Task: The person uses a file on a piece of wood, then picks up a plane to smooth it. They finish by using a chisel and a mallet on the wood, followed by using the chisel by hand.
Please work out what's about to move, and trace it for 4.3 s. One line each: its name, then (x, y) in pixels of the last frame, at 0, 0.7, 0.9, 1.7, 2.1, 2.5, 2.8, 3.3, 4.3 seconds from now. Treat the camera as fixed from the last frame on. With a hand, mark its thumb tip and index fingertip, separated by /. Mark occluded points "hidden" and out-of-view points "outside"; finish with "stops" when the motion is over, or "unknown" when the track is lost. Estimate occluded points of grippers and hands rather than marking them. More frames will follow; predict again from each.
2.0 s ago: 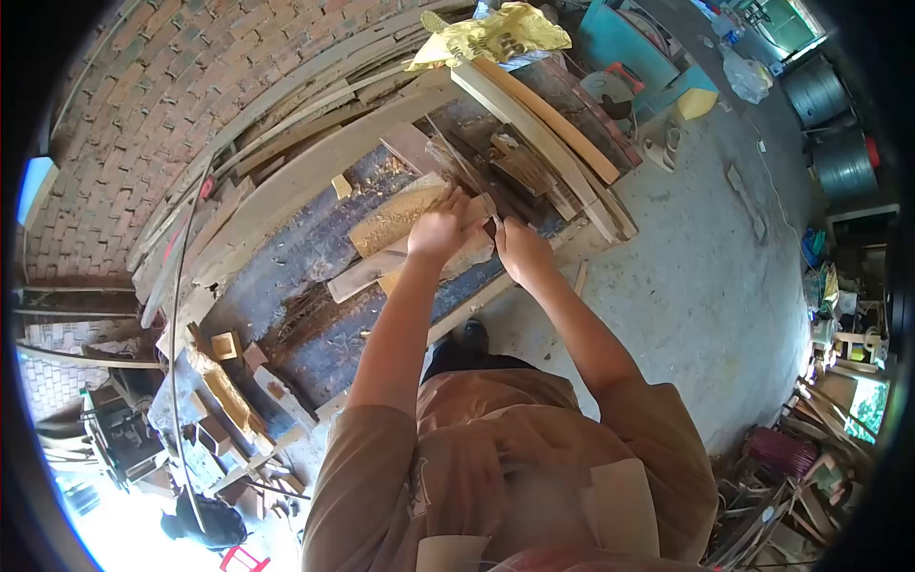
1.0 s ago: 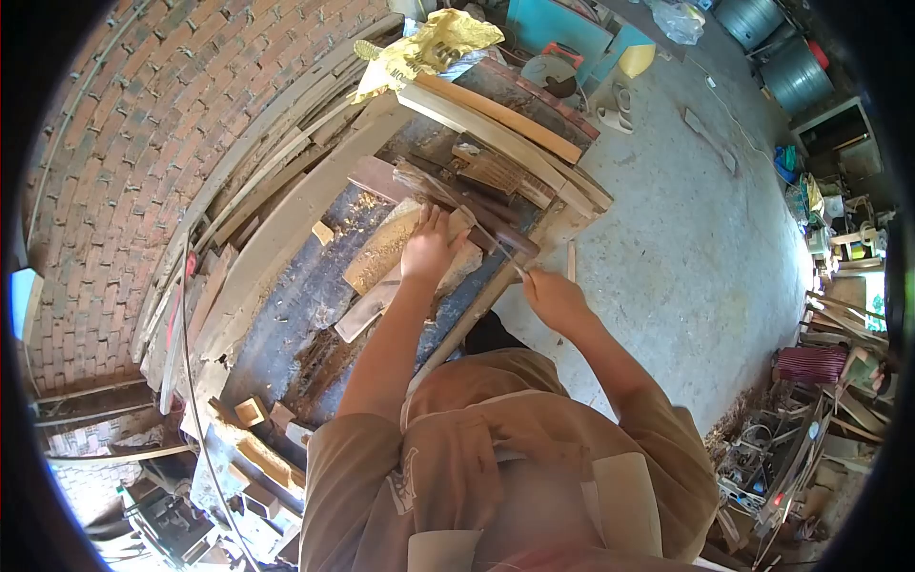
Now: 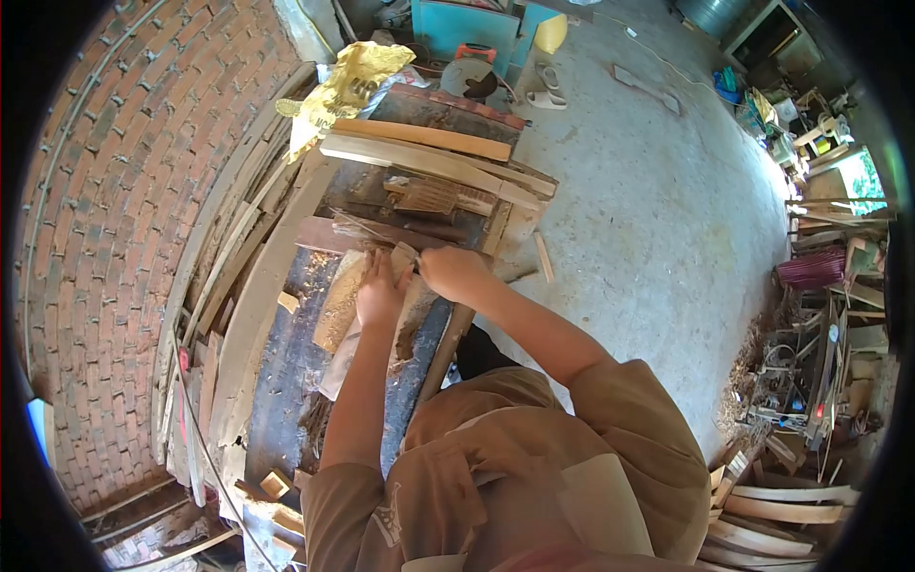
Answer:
long metal file: (383, 237) (377, 236) (443, 273) (392, 227) (365, 235) (375, 245) (424, 268) (380, 229) (366, 227)
left hand: (409, 269)/(385, 254) (409, 268)/(385, 253) (409, 268)/(384, 252) (422, 267)/(398, 249) (401, 267)/(375, 249) (392, 265)/(365, 248) (392, 263)/(367, 248) (413, 272)/(391, 252) (401, 259)/(377, 244)
right hand: (425, 267)/(433, 272) (418, 262)/(430, 268) (488, 304)/(498, 307) (425, 261)/(439, 264) (404, 251)/(423, 257) (417, 265)/(436, 274) (473, 291)/(492, 303) (420, 260)/(437, 269) (407, 246)/(422, 257)

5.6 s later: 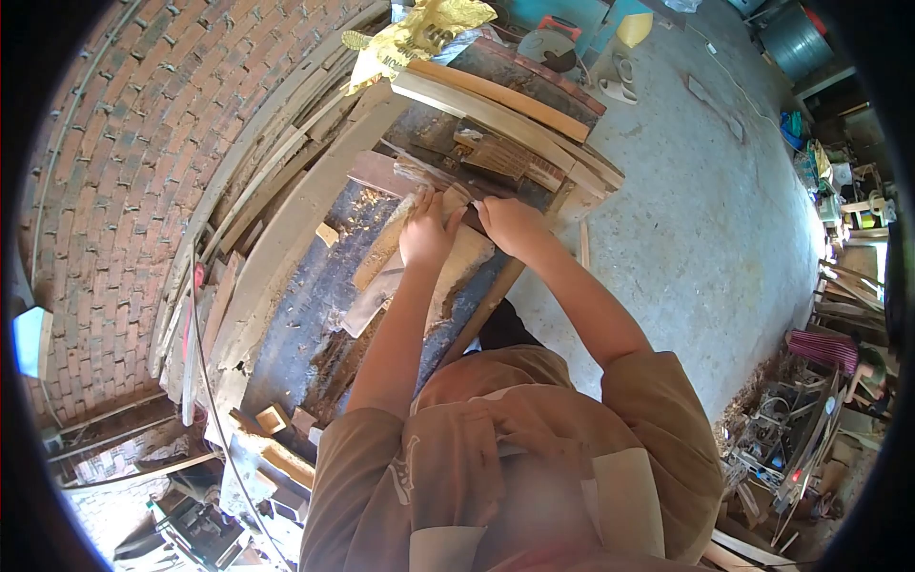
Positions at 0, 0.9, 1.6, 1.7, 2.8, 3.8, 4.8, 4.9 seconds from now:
long metal file: (436, 174) (492, 223) (495, 228) (478, 213) (488, 224) (447, 189) (432, 177) (482, 214)
right hand: (482, 205)/(494, 219) (532, 256)/(544, 266) (543, 270)/(553, 280) (518, 246)/(530, 257) (534, 264)/(546, 275) (488, 225)/(504, 238) (479, 212)/(493, 225) (527, 249)/(539, 260)

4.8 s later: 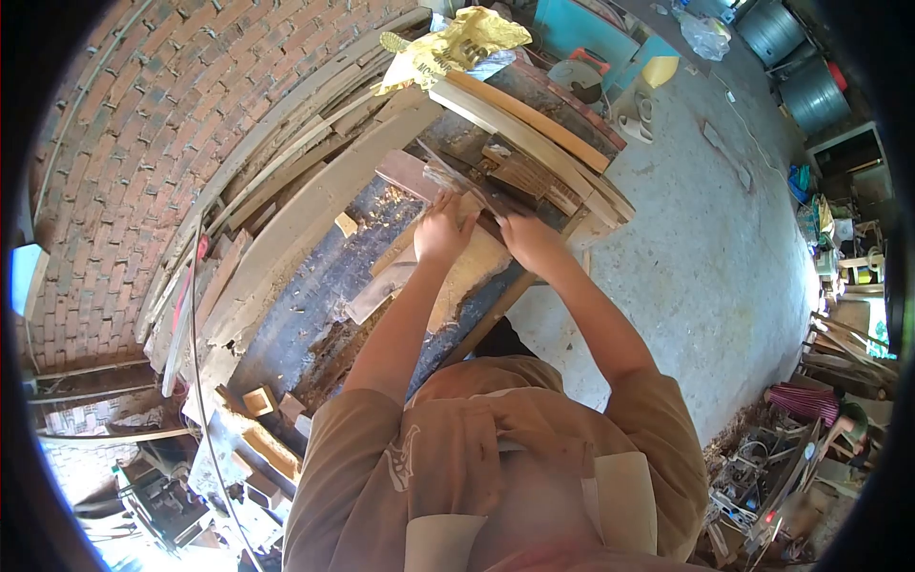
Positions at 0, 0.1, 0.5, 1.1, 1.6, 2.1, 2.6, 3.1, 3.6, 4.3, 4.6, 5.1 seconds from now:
long metal file: (466, 183) (508, 224) (453, 172) (454, 175) (491, 207) (516, 236) (494, 212) (456, 173) (460, 175) (454, 172) (513, 228) (480, 197)
right hand: (506, 222)/(516, 237) (547, 263)/(555, 275) (490, 206)/(500, 223) (488, 209)/(499, 220) (528, 244)/(536, 258) (555, 276)/(562, 289) (529, 248)/(535, 260) (491, 208)/(501, 223) (493, 208)/(504, 225) (489, 204)/(499, 219) (550, 265)/(555, 277) (516, 230)/(523, 247)

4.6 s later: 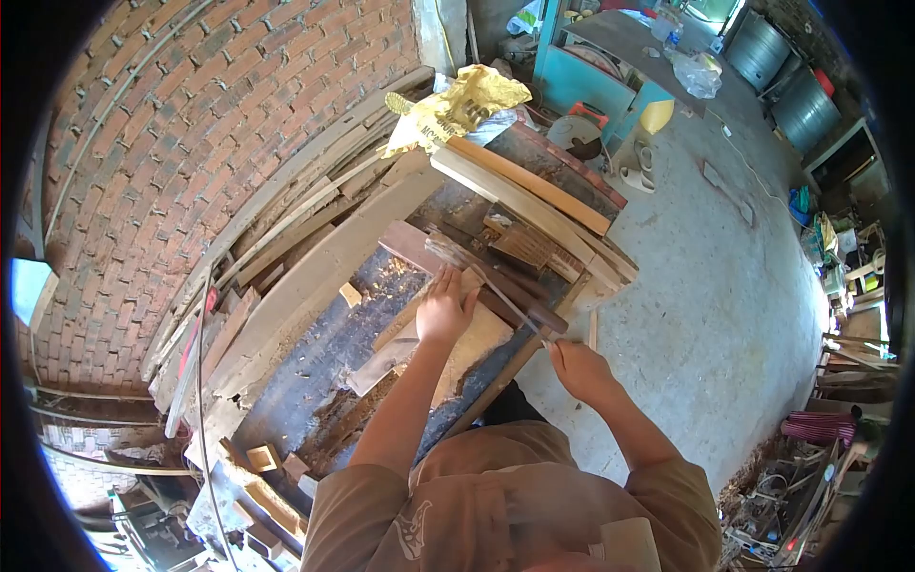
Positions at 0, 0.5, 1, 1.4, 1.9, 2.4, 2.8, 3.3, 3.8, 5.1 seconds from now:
long metal file: (512, 305) (479, 274) (507, 286) (507, 298) (482, 276) (453, 251) (510, 305) (485, 269) (469, 253) (504, 300)
left hand: (474, 290)/(454, 271) (473, 290)/(454, 271) (463, 283)/(443, 266) (473, 292)/(453, 272) (472, 290)/(453, 272) (473, 291)/(454, 273) (474, 292)/(457, 273) (486, 304)/(470, 282) (479, 291)/(463, 272) (479, 291)/(464, 273)
right hand: (549, 340)/(555, 351) (515, 307)/(523, 322) (557, 316)/(565, 330) (548, 333)/(555, 346) (520, 315)/(529, 326) (489, 283)/(498, 297) (547, 343)/(553, 355) (515, 311)/(522, 322) (504, 300)/(512, 311) (544, 346)/(551, 357)

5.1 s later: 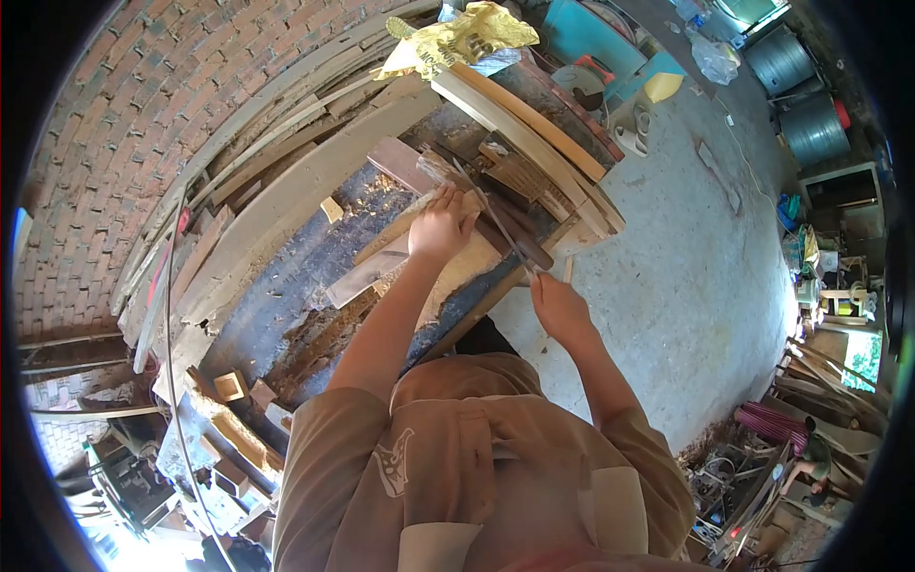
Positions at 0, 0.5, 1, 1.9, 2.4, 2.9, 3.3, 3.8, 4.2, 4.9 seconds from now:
long metal file: (499, 225) (492, 216) (457, 164) (468, 173) (465, 165) (467, 165) (482, 147) (472, 161) stops
right hand: (535, 277)/(539, 289) (526, 267)/(532, 279) (489, 203)/(495, 222) (497, 218)/(504, 234) (494, 211)/(502, 227) (493, 217)/(500, 226) (508, 217)/(505, 228) (502, 218)/(503, 228) stops

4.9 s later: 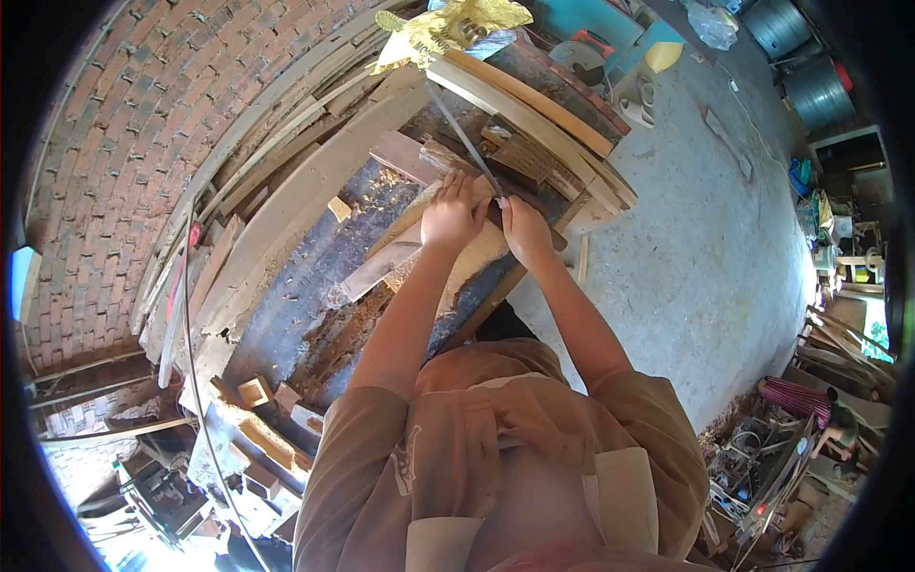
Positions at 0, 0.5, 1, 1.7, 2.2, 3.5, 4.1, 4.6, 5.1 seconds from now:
long metal file: (470, 147) (468, 150) (471, 153) (514, 212) (468, 156) (478, 160) (478, 156) (486, 165) (502, 192)
right hand: (504, 202)/(509, 210) (504, 204)/(510, 212) (506, 212)/(515, 219) (547, 277)/(554, 281) (500, 199)/(507, 205) (508, 215)/(515, 217) (507, 210)/(514, 214) (507, 215)/(516, 219) (531, 249)/(539, 253)

